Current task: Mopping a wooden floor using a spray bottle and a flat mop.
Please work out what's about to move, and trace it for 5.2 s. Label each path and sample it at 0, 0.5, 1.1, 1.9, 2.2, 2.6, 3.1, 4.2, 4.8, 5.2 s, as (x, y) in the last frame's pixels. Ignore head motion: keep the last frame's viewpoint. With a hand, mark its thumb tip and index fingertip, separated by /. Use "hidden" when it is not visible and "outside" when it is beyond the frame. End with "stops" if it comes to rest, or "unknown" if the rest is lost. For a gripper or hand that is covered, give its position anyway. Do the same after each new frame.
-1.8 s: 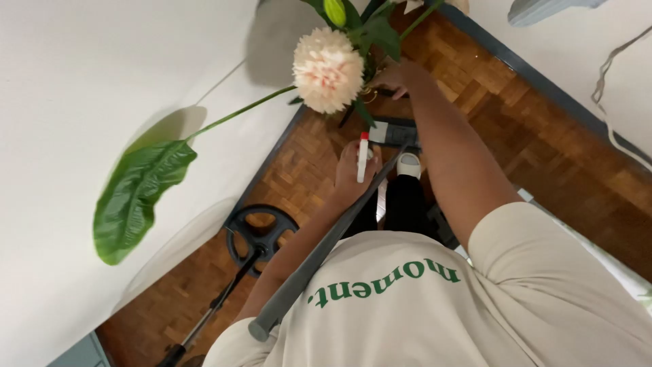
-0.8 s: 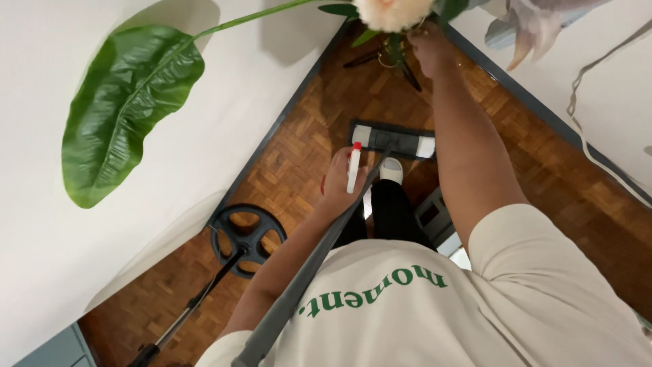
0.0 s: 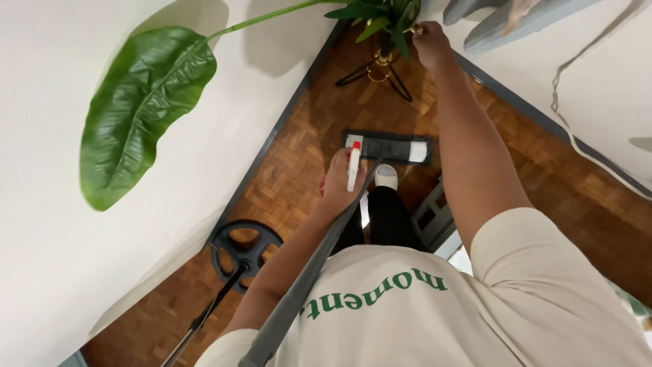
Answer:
red spray bottle with white trigger: (352, 169) (356, 165) (368, 186) (297, 246) (295, 255) (291, 293) (291, 296) (286, 320) (271, 334) (267, 324)
gray flat mop: (386, 149) (381, 155) (388, 176) (364, 192) (364, 197) (364, 219) (361, 246) (320, 269) (335, 202) (346, 159)
metal stand with artificial flowers: (387, 34) (357, 145) stops
left hand: (362, 167)/(351, 149) (368, 165)/(354, 147) (380, 179)/(365, 160) (305, 243)/(301, 220) (304, 253)/(303, 232) (298, 284)/(296, 276) (300, 292)/(300, 274) (289, 316)/(288, 300) (277, 326)/(275, 314) (272, 315)/(265, 300)
right hand: (418, 36)/(422, 25) (384, 163)/(381, 147) (393, 171)/(395, 171) (381, 249)/(388, 255) (379, 266)/(379, 274) (372, 288)/(373, 292) (369, 314)/(370, 315) (336, 350)/(344, 336) (355, 278)/(357, 274) (356, 240)/(363, 226)

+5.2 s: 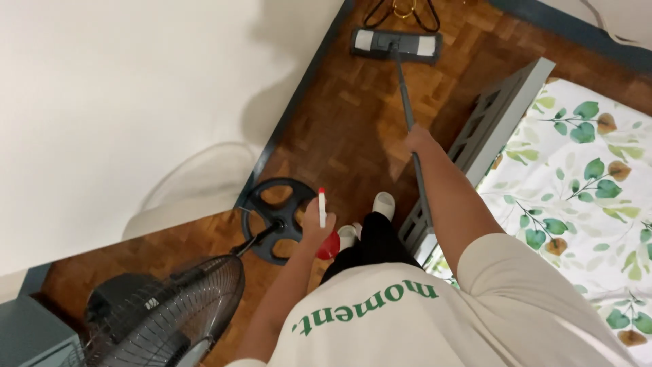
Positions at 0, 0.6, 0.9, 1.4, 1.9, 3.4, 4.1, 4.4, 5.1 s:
red spray bottle with white trigger: (325, 224) (331, 227) (326, 233) (320, 242) (323, 236) (322, 242) (327, 232) stops
gray flat mop: (395, 45) (372, 103) (358, 126) (358, 97) (362, 58) (367, 91) (373, 51) (363, 69) (317, 145)
left hand: (331, 213)/(322, 198) (338, 215)/(335, 203) (332, 221)/(329, 209) (326, 232)/(320, 216) (327, 226)/(318, 209) (329, 232)/(323, 214) (329, 220)/(321, 204) (331, 221)/(321, 204) (330, 226)/(325, 209)
right hand: (409, 146)/(414, 134) (402, 207)/(405, 197) (394, 233)/(401, 214) (388, 180)/(394, 180) (375, 135)/(384, 137) (392, 173)/(393, 169) (384, 119)/(384, 120) (384, 154)/(382, 148) (365, 236)/(366, 213)

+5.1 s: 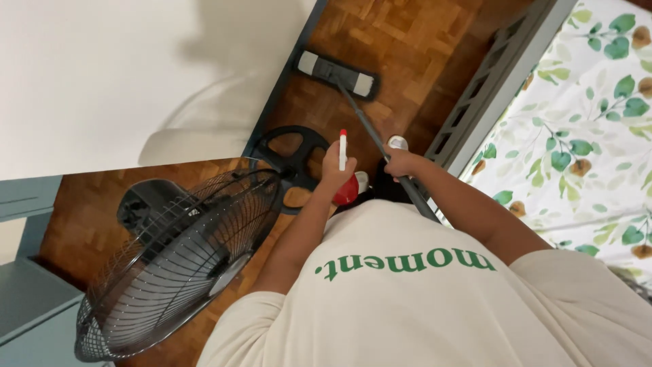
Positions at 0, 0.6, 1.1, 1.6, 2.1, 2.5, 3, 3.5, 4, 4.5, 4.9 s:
red spray bottle with white trigger: (344, 171) (349, 167) (384, 151) (369, 164) (368, 170) (372, 170) (373, 156) (372, 132) (382, 125) (373, 143) (366, 163)
gray flat mop: (335, 74) (344, 66) (382, 72) (378, 79) (380, 81) (413, 80) (461, 19) outside outside (427, 35) (399, 64)
left hand: (352, 160)/(345, 143) (357, 153)/(350, 138) (404, 131)/(400, 128) (392, 149)/(386, 144) (391, 156)/(381, 150) (395, 157)/(385, 148) (391, 142)/(385, 130) (387, 120)/(382, 105) (395, 117)/(397, 104) (388, 129)/(387, 117) (381, 152)/(381, 139)
right hand: (387, 170)/(385, 148) (395, 152)/(398, 137) (415, 174)/(421, 160) (401, 181)/(409, 166) (403, 182)/(408, 167) (422, 188)/(432, 177) (449, 118)/(449, 121) (479, 67)/(479, 69) (475, 85)/(476, 79) (435, 154)/(438, 140) (418, 172)/(424, 162)

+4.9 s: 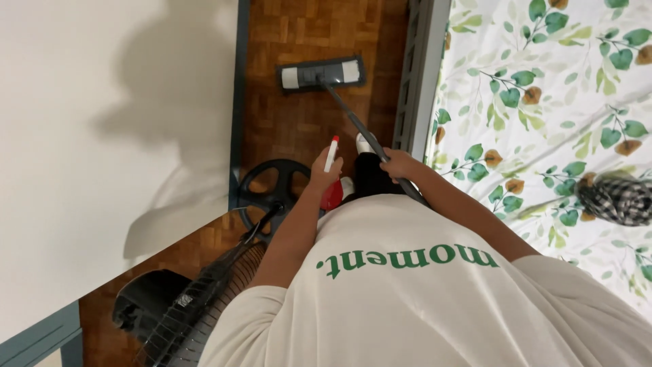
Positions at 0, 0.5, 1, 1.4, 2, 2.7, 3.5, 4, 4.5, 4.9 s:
red spray bottle with white trigger: (331, 175) (317, 176) (328, 170) (334, 170) (316, 169) (314, 164) (307, 186) (305, 191) (310, 179) (307, 163)
gray flat mop: (321, 75) (351, 33) (377, 52) (355, 83) (346, 18) outside (273, 82) (266, 108) (271, 96) (271, 82)
left hand: (340, 160)/(336, 148) (324, 160)/(319, 148) (335, 155)/(329, 142) (340, 154)/(334, 141) (319, 153)/(312, 141) (316, 150)/(303, 136) (307, 172)/(292, 162) (305, 176)/(291, 166) (309, 163)/(296, 154) (306, 148)/(292, 140)
right hand: (382, 164)/(385, 151) (389, 112)/(390, 112) (417, 155)/(421, 150) (408, 187)/(414, 176) (392, 115)/(396, 108) (372, 60)/(375, 59) (339, 149)/(341, 148) (338, 161)/(337, 156) (346, 133)/(347, 133) (350, 105)/(355, 107)

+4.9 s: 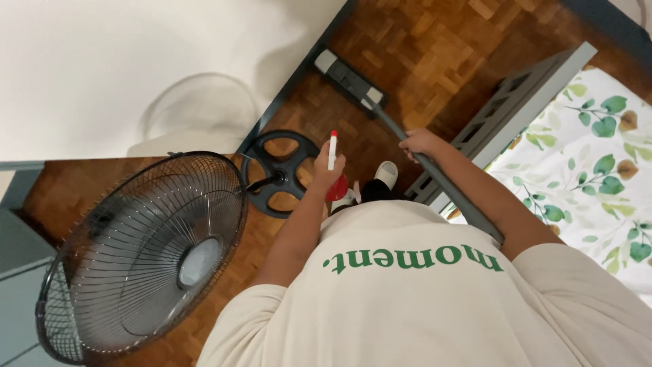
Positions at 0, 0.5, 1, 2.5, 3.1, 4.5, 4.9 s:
red spray bottle with white trigger: (334, 168) (333, 178) (333, 186) (322, 197) (345, 185) (360, 194) (354, 199)
gray flat mop: (349, 81) (366, 60) (406, 28) (314, 131) (390, 79) (382, 154) (388, 149)
left hand: (342, 156)/(334, 140) (340, 166)/(329, 150) (340, 176)/(330, 160) (332, 188)/(327, 171) (353, 174)/(348, 157) (369, 194)/(373, 175) (363, 199)/(367, 180)
right hand: (401, 145)/(404, 148) (419, 119)/(423, 122) (429, 102)/(432, 92) (363, 207)/(367, 190) (428, 167)/(431, 167) (373, 264)/(381, 247) (382, 250)/(391, 236)

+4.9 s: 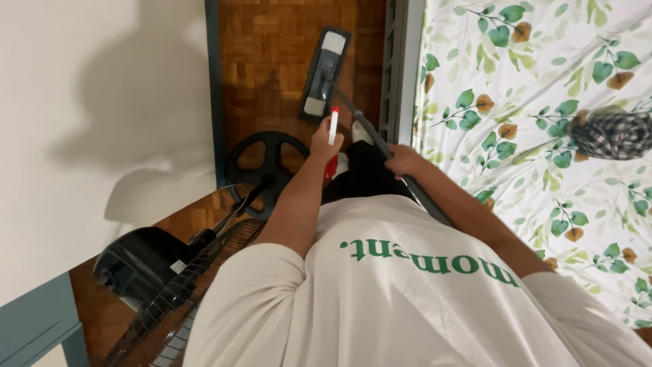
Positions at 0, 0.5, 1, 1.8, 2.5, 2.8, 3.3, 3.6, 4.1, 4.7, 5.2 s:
red spray bottle with white trigger: (332, 143) (309, 148) (322, 154) (331, 187) (327, 198) (321, 204) (310, 209) (311, 208) (307, 211) (300, 186) (302, 177)
gray flat mop: (325, 74) (340, 7) (341, 2) (358, 106) (359, 123) (357, 126) (355, 130) (347, 133) (331, 101) (306, 18) (286, 1)
left hand: (339, 136)/(330, 118) (312, 139)/(301, 125) (324, 140)/(313, 126) (340, 178)/(333, 160) (336, 179)/(330, 172) (328, 184)/(322, 179) (310, 189)/(302, 187) (311, 187)/(302, 183) (309, 195)/(300, 185) (296, 166)/(287, 159) (298, 156)/(288, 149)
right hand: (388, 164)/(387, 149) (398, 88)/(399, 88) (387, 82)/(393, 88) (397, 194)/(400, 190) (404, 213)/(405, 204) (405, 212)/(406, 205) (406, 212)/(406, 203) (399, 217)/(397, 205) (374, 180)/(372, 176) (351, 94)/(353, 95) (341, 59)/(344, 59)

